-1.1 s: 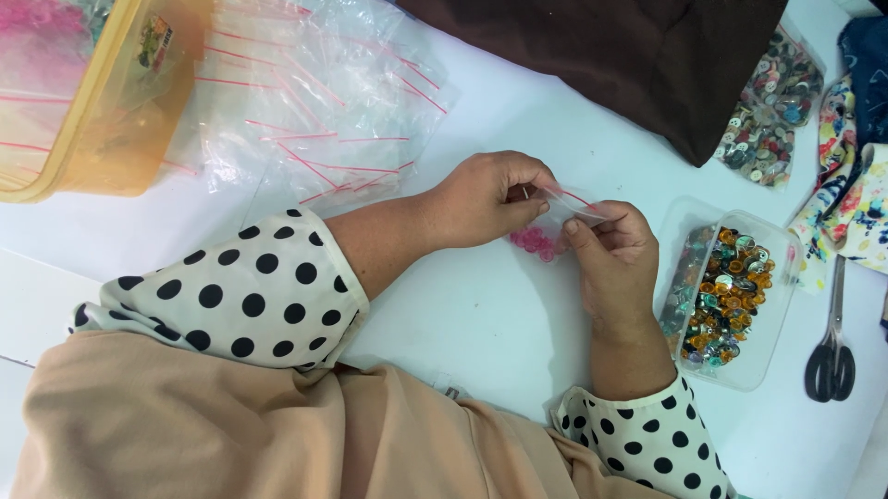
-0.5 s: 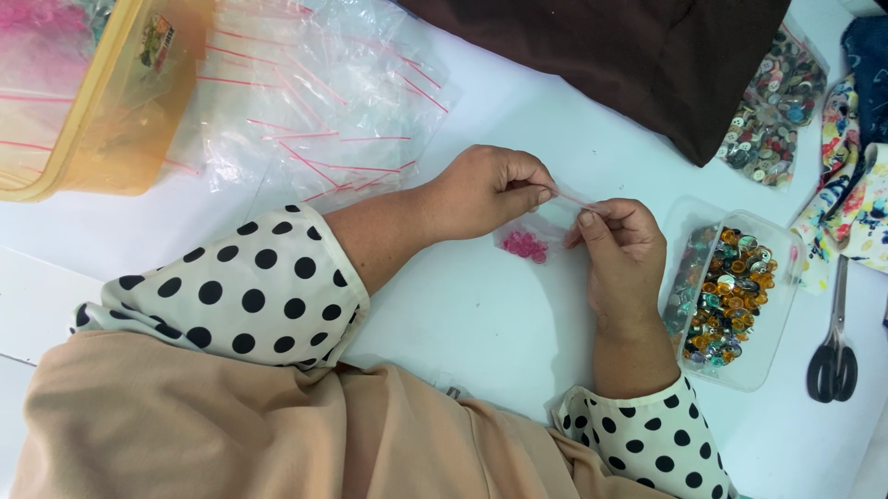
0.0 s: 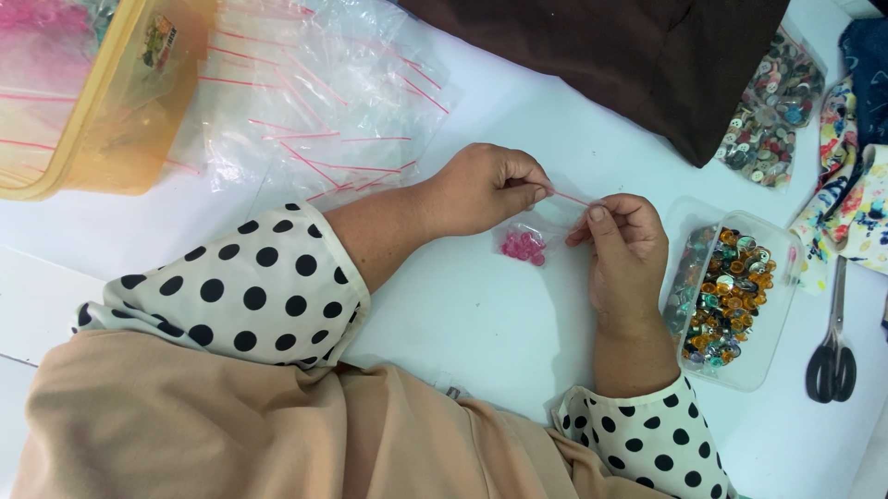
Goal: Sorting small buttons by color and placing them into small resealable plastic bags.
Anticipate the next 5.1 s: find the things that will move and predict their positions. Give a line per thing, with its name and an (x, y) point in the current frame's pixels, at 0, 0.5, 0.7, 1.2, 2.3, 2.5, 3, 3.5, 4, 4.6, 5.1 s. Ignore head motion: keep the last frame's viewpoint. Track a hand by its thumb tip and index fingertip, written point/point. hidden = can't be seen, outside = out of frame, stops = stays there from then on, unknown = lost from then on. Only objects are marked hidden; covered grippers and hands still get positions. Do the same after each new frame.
small zip bag of pink buttons: (538, 229) (540, 224) (547, 221) (497, 300) (23, 22) (23, 22) hidden hidden hidden hidden hidden
left hand: (535, 190)/(541, 199) (541, 185)/(547, 192) (548, 191)/(552, 190) (428, 330)/(453, 322) (164, 367)/(206, 346) (372, 376)/(383, 357) (589, 333)/(593, 321) (570, 320)/(602, 314) (567, 328)/(595, 323) (567, 331)/(581, 321) (568, 332)/(580, 321)
right hand: (595, 207)/(597, 208) (598, 204)/(596, 206) (602, 208)/(602, 209) (526, 299)/(521, 289) (306, 282)/(301, 283) (400, 327)/(396, 324) (600, 314)/(604, 316) (793, 302)/(801, 286) (737, 295)/(743, 284) (703, 280)/(700, 270) (694, 277)/(701, 270)

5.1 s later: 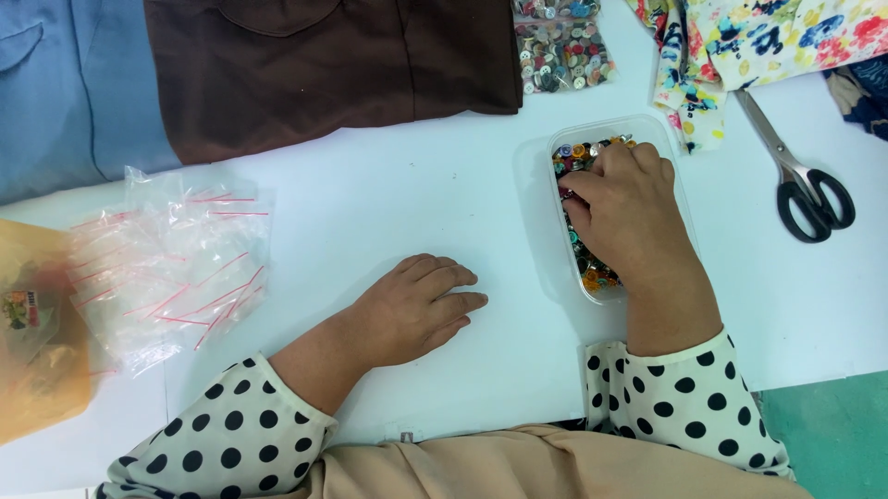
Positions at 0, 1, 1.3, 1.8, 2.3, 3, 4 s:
left hand: (464, 318)/(473, 301) (605, 210)/(623, 189) (599, 216)/(605, 189) (611, 200)/(609, 193) (447, 261)/(454, 243) (446, 288)/(446, 263) (558, 198)/(559, 198)
right hand: (569, 198)/(570, 188) (680, 171)/(673, 141) (644, 204)/(651, 203) (652, 198)/(655, 211) (489, 264)/(475, 258) (525, 235)/(519, 235) (615, 194)/(620, 197)

